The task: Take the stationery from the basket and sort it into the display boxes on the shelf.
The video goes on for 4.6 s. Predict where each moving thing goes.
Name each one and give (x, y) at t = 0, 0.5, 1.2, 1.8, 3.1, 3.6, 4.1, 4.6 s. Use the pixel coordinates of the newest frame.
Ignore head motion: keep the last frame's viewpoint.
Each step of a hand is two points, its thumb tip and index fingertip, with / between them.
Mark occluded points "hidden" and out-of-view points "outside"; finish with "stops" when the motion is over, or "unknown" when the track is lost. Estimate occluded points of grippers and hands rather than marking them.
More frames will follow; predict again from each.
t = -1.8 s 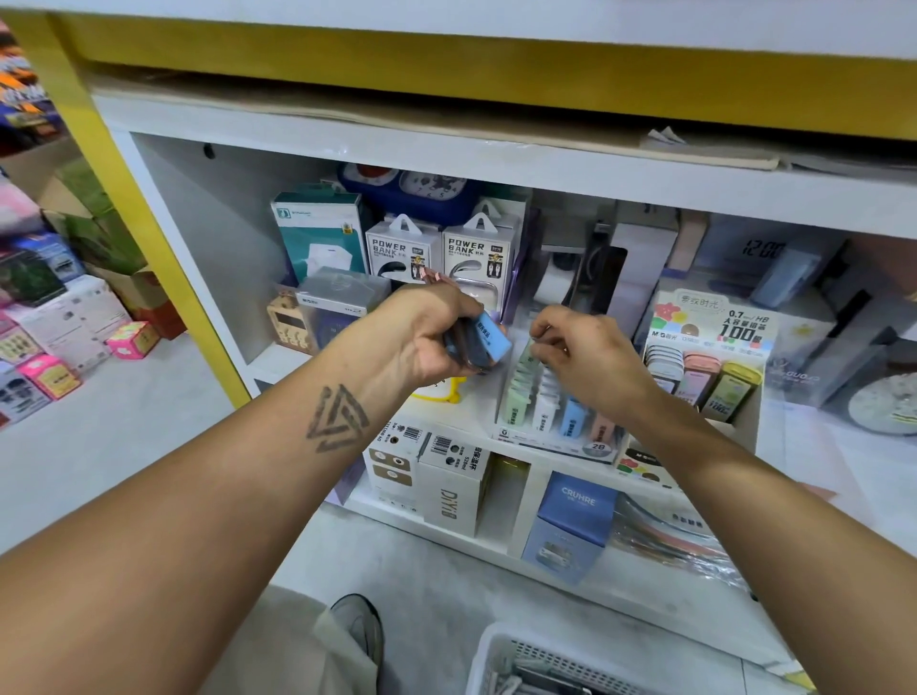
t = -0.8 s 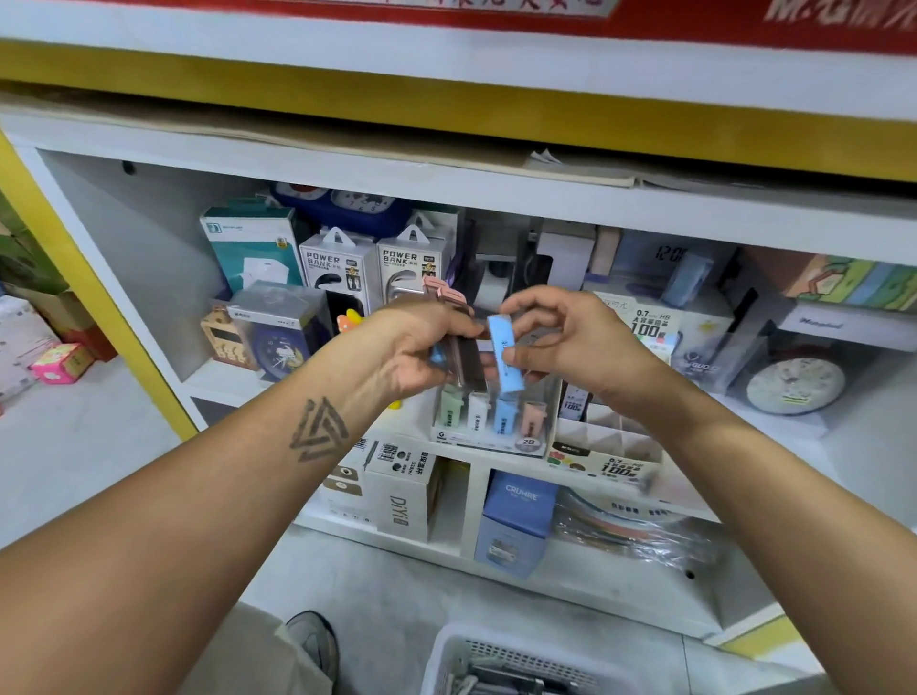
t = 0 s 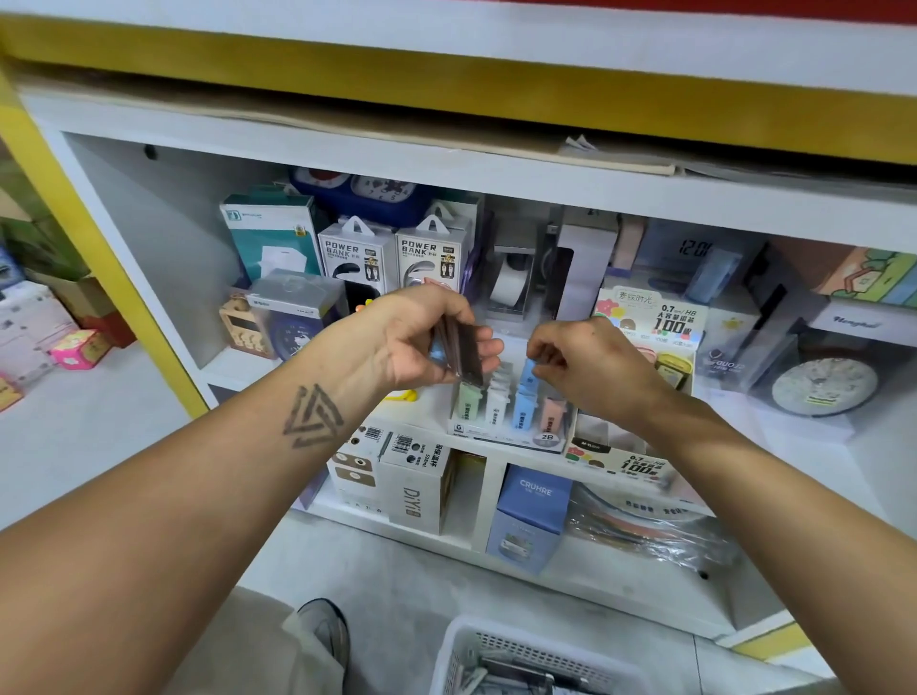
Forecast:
pink-capped lead case: (467, 348) (468, 346) (534, 340) (653, 358) hidden (644, 381) hidden hidden
pink-capped lead case: hidden hidden hidden (545, 340) (615, 364) (660, 381) (634, 387) hidden
small blue lead case: hidden hidden hidden hidden (592, 377) (574, 357) (581, 359) (595, 340)
left hand: (469, 329)/(482, 325) (480, 334)/(489, 328) (551, 318)/(569, 338) (557, 326)/(564, 326) (621, 349)/(624, 359) (576, 334)/(598, 331) (572, 351)/(577, 329) (572, 335)/(567, 320)
right hand: (540, 367)/(533, 362) (538, 378)/(534, 379) (562, 316)/(564, 330) (692, 322)/(675, 309) (673, 327)/(668, 310) (678, 349)/(682, 352) (651, 360)/(650, 359) (608, 340)/(602, 348)

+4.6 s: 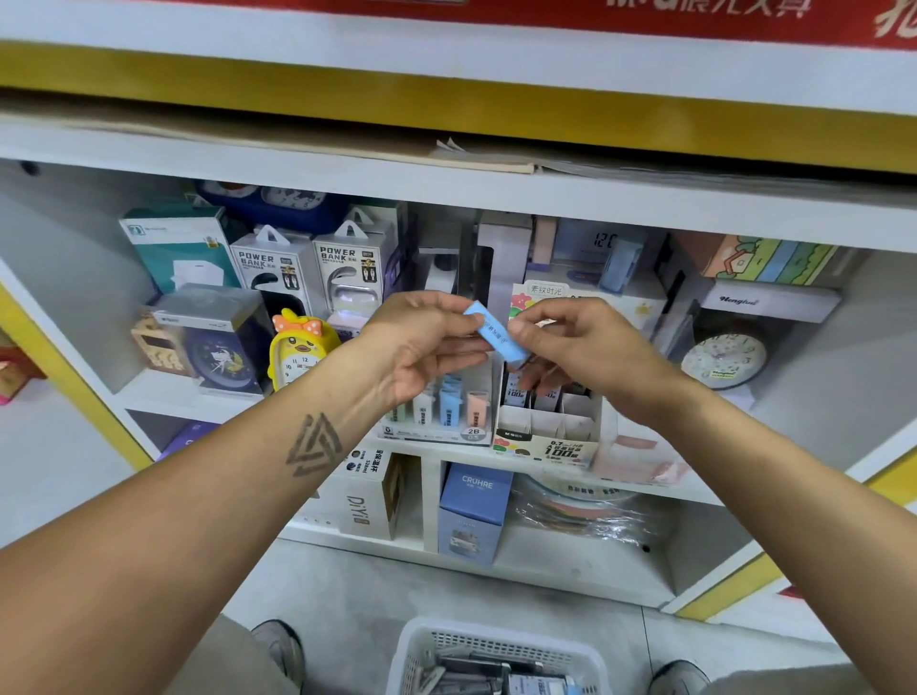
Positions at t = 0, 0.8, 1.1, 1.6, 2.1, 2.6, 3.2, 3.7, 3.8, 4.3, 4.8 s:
small blue lead case: (496, 332) (450, 362) (447, 379) (448, 380) hidden hidden hidden hidden hidden hidden hidden
left hand: (482, 329)/(479, 316) (416, 404)/(431, 361) (410, 404)/(427, 367) (405, 390)/(431, 367) (467, 664)/(462, 639) outside/(457, 690) outside/(472, 694) outside outside outside outside
right hand: (513, 332)/(510, 339) (469, 335)/(463, 334) (468, 359)/(461, 361) (499, 347)/(470, 344) (528, 665)/(514, 664) outside outside outside outside outside/(512, 682) outside/(532, 686)

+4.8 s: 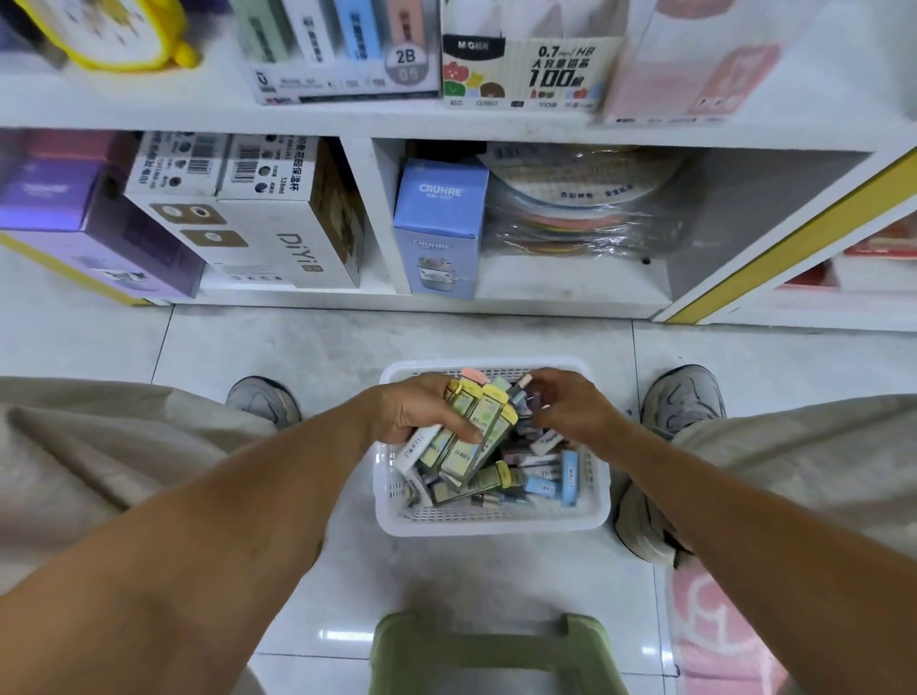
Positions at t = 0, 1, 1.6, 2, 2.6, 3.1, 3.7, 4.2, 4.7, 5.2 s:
bunch of assorted lead cases: (466, 427) (532, 176) outside outside outside outside outside outside outside outside
yellow-capped lead case: (490, 441) (593, 198) outside outside outside outside outside outside outside outside
yellow-capped lead case: (473, 433) (549, 164) outside outside outside outside outside outside outside outside
small white lead case: (415, 449) (399, 246) (351, 55) outside outside outside outside outside outside outside
yellow-capped lead case: hidden (462, 203) outside outside outside outside outside outside outside outside
left hand: (474, 451)/(487, 426) (558, 194)/(587, 178) outside outside outside outside outside outside outside outside
right hand: (538, 420)/(521, 393) (619, 39)/(587, 58) outside outside outside outside outside outside outside outside

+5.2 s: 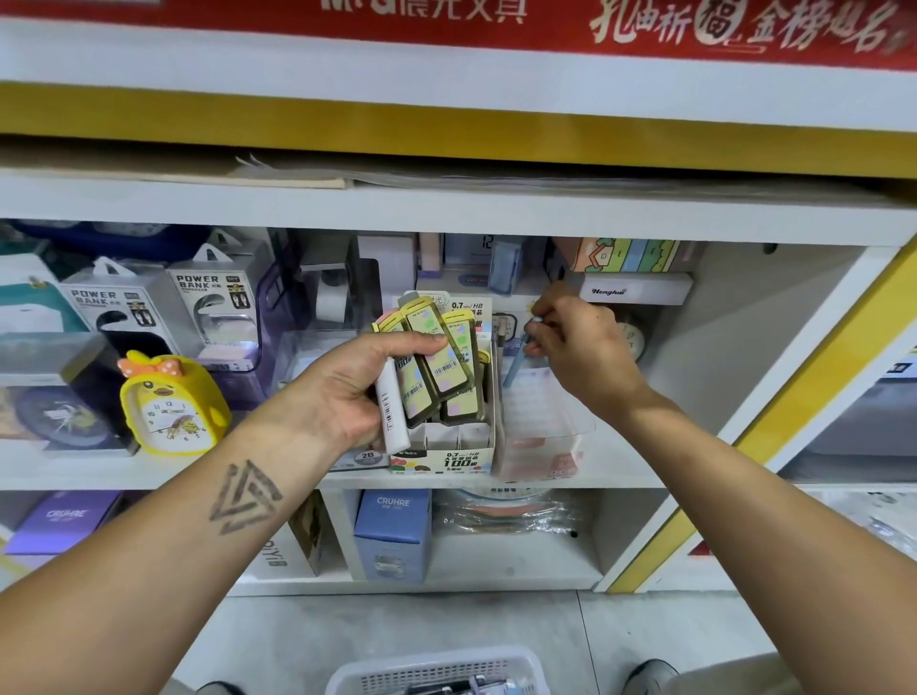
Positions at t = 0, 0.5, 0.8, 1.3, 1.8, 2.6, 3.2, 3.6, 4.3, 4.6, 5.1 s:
bunch of assorted lead cases: (428, 370) (433, 374) (441, 378) (440, 381) (373, 358) (367, 360) (353, 358) (360, 357) (383, 363) (397, 375) (416, 388)
yellow-capped lead case: (461, 364) (467, 371) (474, 381) (477, 385) (479, 362) (471, 357) (441, 374) (447, 374) (475, 367) (471, 378) (471, 378)
yellow-capped lead case: (437, 348) (443, 355) (452, 363) (453, 369) (390, 341) (384, 346) (371, 342) (378, 341) (402, 349) (416, 363) (442, 384)
small white lead case: (391, 407) (395, 412) (403, 419) (405, 425) (354, 397) (343, 398) (332, 396) (339, 394) (361, 400) (371, 413) (384, 429)
yellow-capped lead case: (411, 374) (415, 381) (425, 389) (424, 392) (369, 366) (362, 368) (351, 366) (357, 365) (380, 371) (393, 383) (411, 400)
left hand: (449, 360)/(451, 349) (453, 367)/(458, 354) (463, 375)/(466, 356) (466, 381)/(468, 361) (404, 352)/(404, 342) (397, 358)/(397, 347) (385, 353)/(384, 339) (391, 353)/(392, 340) (413, 363)/(415, 349) (427, 373)/(428, 361) (452, 396)/(459, 365)
right hand: (539, 317)/(536, 322) (566, 348)/(569, 312) (600, 378)/(591, 326) (512, 323)/(515, 317) (497, 317)/(491, 311) (495, 315)/(490, 310) (461, 340)/(456, 330) (470, 340)/(466, 332) (486, 339)/(484, 332) (480, 337)/(469, 335) (441, 344)/(442, 309)

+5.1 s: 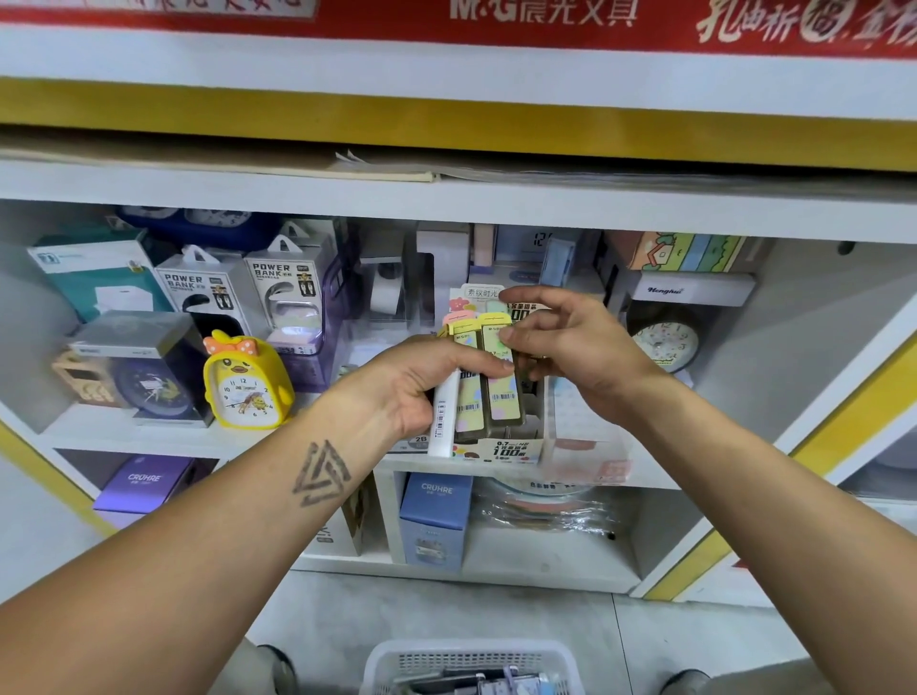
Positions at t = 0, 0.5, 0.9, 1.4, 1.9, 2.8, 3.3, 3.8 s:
bunch of assorted lead cases: (476, 375) (450, 364) (346, 333) (270, 344) (252, 353) (400, 368) (454, 377) (475, 385)
small green lead case: hidden (540, 317) (461, 336) (385, 349) (353, 359) hidden hidden hidden
yellow-capped lead case: (502, 373) (472, 354) (364, 317) (292, 325) (278, 336) (449, 345) (530, 352) (523, 372)
small white lead case: (444, 413) (419, 398) (323, 369) (248, 382) (234, 389) (381, 401) (438, 402) (454, 412)
yellow-capped lead case: (470, 387) (443, 371) (340, 341) (268, 354) (252, 362) (405, 370) (460, 377) (481, 385)
left hand: (512, 384)/(516, 356) (481, 366)/(485, 352) (374, 328)/(370, 313) (296, 341)/(295, 327) (281, 349)/(279, 337) (443, 363)/(450, 357) (492, 361)/(495, 362) (518, 367)/(516, 363)
right hand: (500, 335)/(502, 302) (535, 307)/(535, 285) (480, 341)/(465, 320) (413, 338)/(407, 328) (364, 342)/(360, 337) (452, 299)/(451, 290) (537, 326)/(541, 315) (505, 313)/(509, 330)

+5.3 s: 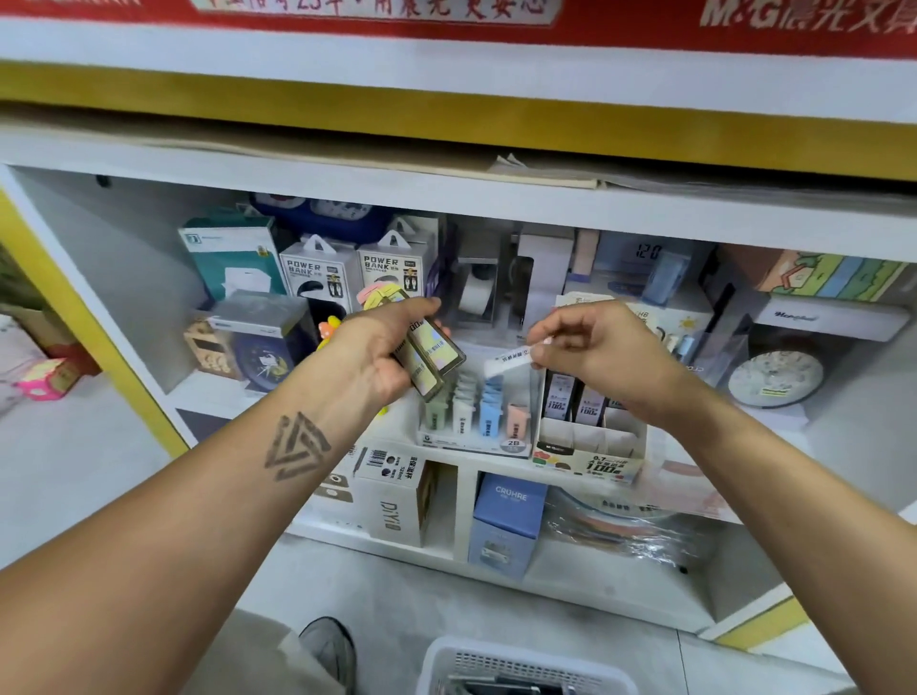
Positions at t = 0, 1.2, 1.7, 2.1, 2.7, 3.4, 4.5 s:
bunch of assorted lead cases: (417, 348) (395, 368) (504, 389) (540, 384) (557, 389) (514, 382) (503, 379)
small white lead case: (512, 358) (464, 371) hidden hidden hidden hidden hidden
yellow-capped lead case: (428, 338) (406, 362) (525, 383) (643, 369) (633, 387) hidden (637, 395)
pink-capped lead case: hidden hidden hidden (554, 373) (583, 370) (628, 371) (600, 396)
left hand: (445, 312)/(435, 312) (435, 333)/(422, 335) (557, 370)/(564, 365) (569, 367)/(578, 362) (609, 384)/(607, 375) (546, 360)/(548, 359) (531, 356)/(536, 354)
right hand: (531, 357)/(530, 346) (477, 364)/(465, 370) (530, 340)/(530, 334) (667, 328)/(669, 319) (646, 358)/(639, 366) (641, 341)/(652, 328) (623, 351)/(629, 340)

